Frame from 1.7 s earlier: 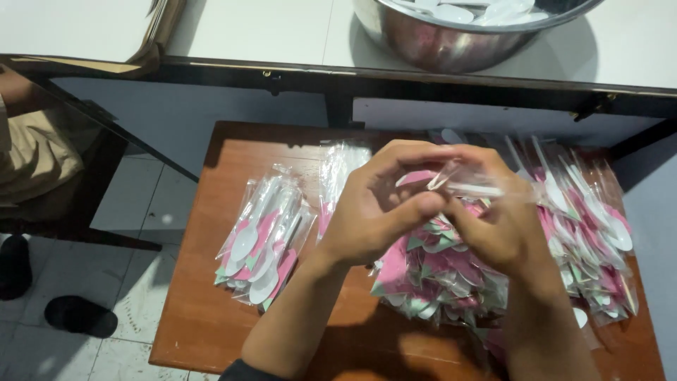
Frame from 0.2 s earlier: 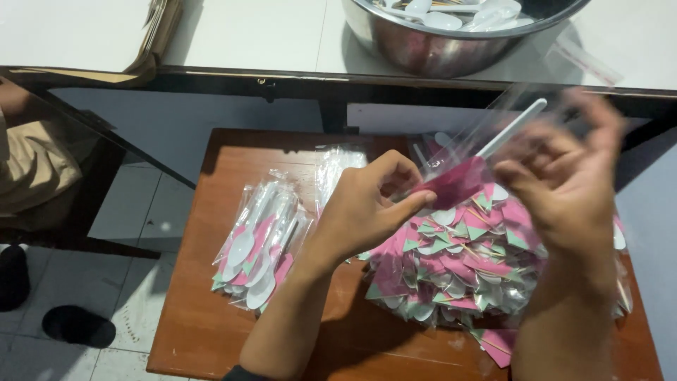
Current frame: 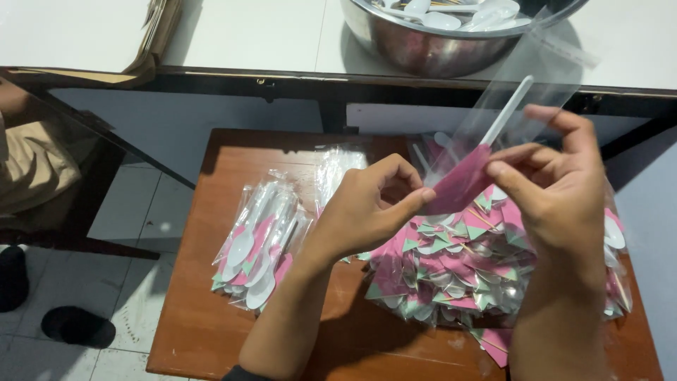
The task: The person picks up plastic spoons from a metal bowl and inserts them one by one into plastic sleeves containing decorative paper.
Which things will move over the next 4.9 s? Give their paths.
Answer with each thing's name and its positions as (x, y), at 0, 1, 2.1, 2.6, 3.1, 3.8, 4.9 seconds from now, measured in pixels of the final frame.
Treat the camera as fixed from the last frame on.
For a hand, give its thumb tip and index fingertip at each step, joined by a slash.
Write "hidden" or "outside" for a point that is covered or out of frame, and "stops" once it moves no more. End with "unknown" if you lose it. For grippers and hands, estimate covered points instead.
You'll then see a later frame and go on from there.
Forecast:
clear sleeve with pink paper and spoon: (487, 146) (251, 161) (244, 187) (235, 202) stops
clear sleeve with pink paper: hidden (346, 208) (346, 208) (348, 203) (356, 188) (358, 182) (309, 165)
left hand: (432, 194)/(418, 196) (245, 202)/(240, 178) (245, 195)/(232, 184) (353, 212)/(329, 200) (349, 211)/(350, 194) (365, 179)/(367, 173) (330, 165)/(338, 167)
right hand: (492, 163)/(529, 113) (512, 171)/(535, 120) (533, 182)/(546, 154) (498, 250)/(503, 232) (404, 193)/(420, 169) (433, 120)/(476, 53) outside

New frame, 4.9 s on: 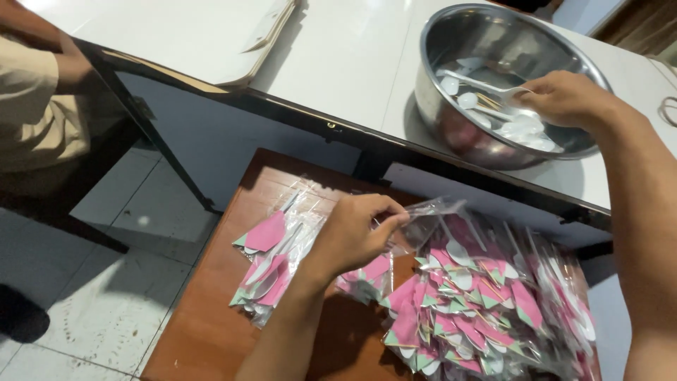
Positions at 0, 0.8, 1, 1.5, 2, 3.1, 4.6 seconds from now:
clear sleeve with pink paper: (410, 220) (433, 232) (443, 239) (484, 261) (474, 252) (468, 281) (453, 284)
white plastic spoon: (491, 89) (485, 119) (518, 79) (614, 319) (626, 313) (504, 260) (460, 272)
left hand: (405, 219)/(408, 222) (415, 237)/(418, 230) (419, 240)/(421, 236) (445, 264)/(442, 268) (438, 246)/(436, 249) (452, 269)/(457, 264) (462, 259)/(470, 275)
right hand: (513, 94)/(514, 99) (483, 131)/(479, 126) (531, 106)/(529, 99) (615, 330)/(620, 317) (641, 324)/(637, 309) (514, 259)/(514, 246) (497, 268)/(502, 257)

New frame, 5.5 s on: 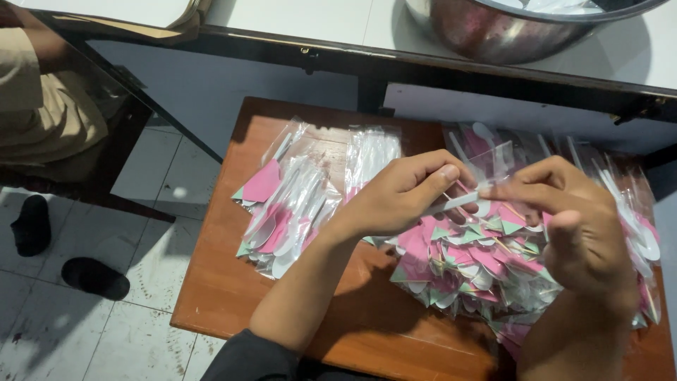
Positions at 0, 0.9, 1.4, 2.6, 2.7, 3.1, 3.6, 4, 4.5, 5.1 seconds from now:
clear sleeve with pink paper: (446, 201) (440, 135) (438, 140) (313, 120) (302, 115) (285, 140) (275, 164) (279, 164) (277, 171) (266, 178)
white plastic spoon: (442, 207) (443, 140) (434, 130) (315, 100) (304, 97) (289, 123) (277, 158) (279, 160) (279, 165) (273, 171)
clear sleeve with pink paper: hidden hidden hidden (371, 186) (371, 186) (388, 178) (387, 179) (387, 185) (433, 169) (452, 170)
left hand: (456, 170)/(472, 188) (467, 172)/(462, 144) (438, 150)/(429, 129) (307, 117)/(306, 117) (293, 118)/(293, 118) (281, 141)/(272, 126) (270, 166)/(265, 155) (279, 168)/(275, 160) (269, 170)/(267, 165) (384, 184)/(392, 167)
right hand: (558, 217)/(492, 190) (446, 195)/(450, 186) (441, 197)/(453, 177) (361, 246)/(357, 206) (357, 243)/(350, 208) (379, 223)/(378, 196) (380, 227)/(386, 208) (392, 216)/(393, 210) (460, 156)/(461, 154) (504, 196)/(503, 196)

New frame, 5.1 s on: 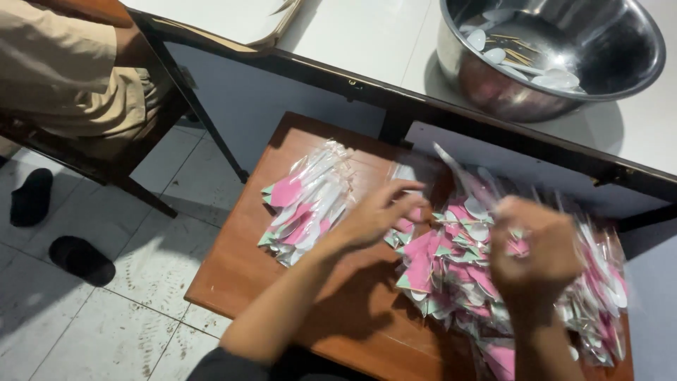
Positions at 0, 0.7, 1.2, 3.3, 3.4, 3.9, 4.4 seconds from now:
clear sleeve with pink paper: (474, 185) (431, 149) (423, 154) (436, 162) (456, 169) (453, 204) (458, 213)
white plastic spoon: hidden hidden hidden (591, 168) (583, 200) (527, 195) (492, 201)
left hand: (414, 192)/(417, 184) (425, 151)/(436, 154) (426, 156)/(433, 155) (441, 163)/(440, 154) (450, 182)/(450, 172) (465, 213)/(468, 201) (479, 207)/(484, 203)
right hand: (511, 212)/(510, 213) (559, 94)/(562, 91) (498, 103)/(485, 93) (668, 198)/(653, 205) (655, 213)/(640, 213) (565, 185)/(587, 176) (520, 185)/(548, 169)

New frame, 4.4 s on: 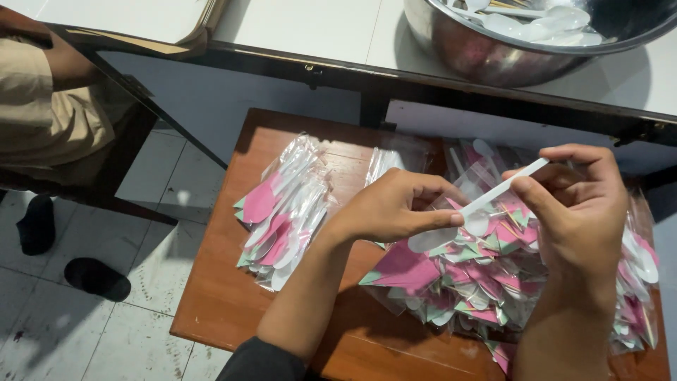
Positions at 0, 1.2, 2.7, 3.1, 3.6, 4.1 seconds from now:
clear sleeve with pink paper: (432, 239) (454, 213) (467, 206) (464, 195) (265, 153) (268, 178)
white plastic spoon: (481, 202) (468, 202) (475, 204) (465, 193) (263, 151) hidden
left hand: (461, 223)/(468, 211) (466, 189)/(478, 186) (476, 207)/(486, 190) (462, 202)/(474, 193) (266, 152)/(269, 148) (265, 177)/(264, 168)
right hand: (514, 180)/(547, 157) (518, 181)/(514, 167) (514, 192)/(525, 187) (543, 187)/(568, 169) (577, 181)/(573, 176) (565, 181)/(558, 178)

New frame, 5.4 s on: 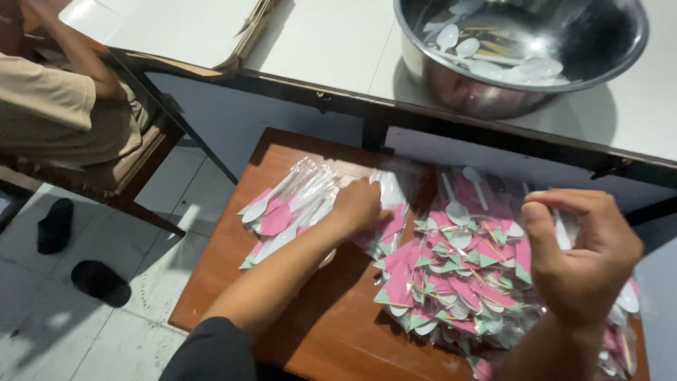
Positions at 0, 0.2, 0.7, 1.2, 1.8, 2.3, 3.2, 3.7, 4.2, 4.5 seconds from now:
clear sleeve with pink paper: (389, 210) (391, 208) (447, 187) (436, 195) (413, 198) (414, 201) (426, 192) (435, 210) (431, 212) (437, 218)
white plastic spoon: hidden hidden hidden hidden hidden (492, 69) (623, 184) (590, 198) (533, 200) (519, 195)
left hand: (392, 214)/(373, 195) (374, 214)/(377, 199) (407, 219)/(408, 180) (433, 211)/(432, 208) (410, 214)/(415, 205) (410, 215)/(414, 204) (414, 207)/(416, 198) (423, 225)/(425, 205) (426, 226)/(430, 206) (443, 232)/(447, 216)
right hand: (539, 199)/(538, 201) (551, 202)/(551, 202) (488, 211)/(534, 154) (452, 198)/(474, 171) (490, 66)/(488, 57) (500, 77)/(485, 86) (655, 185)/(651, 187) (593, 186)/(602, 191) (530, 191)/(549, 183) (522, 187)/(588, 153)

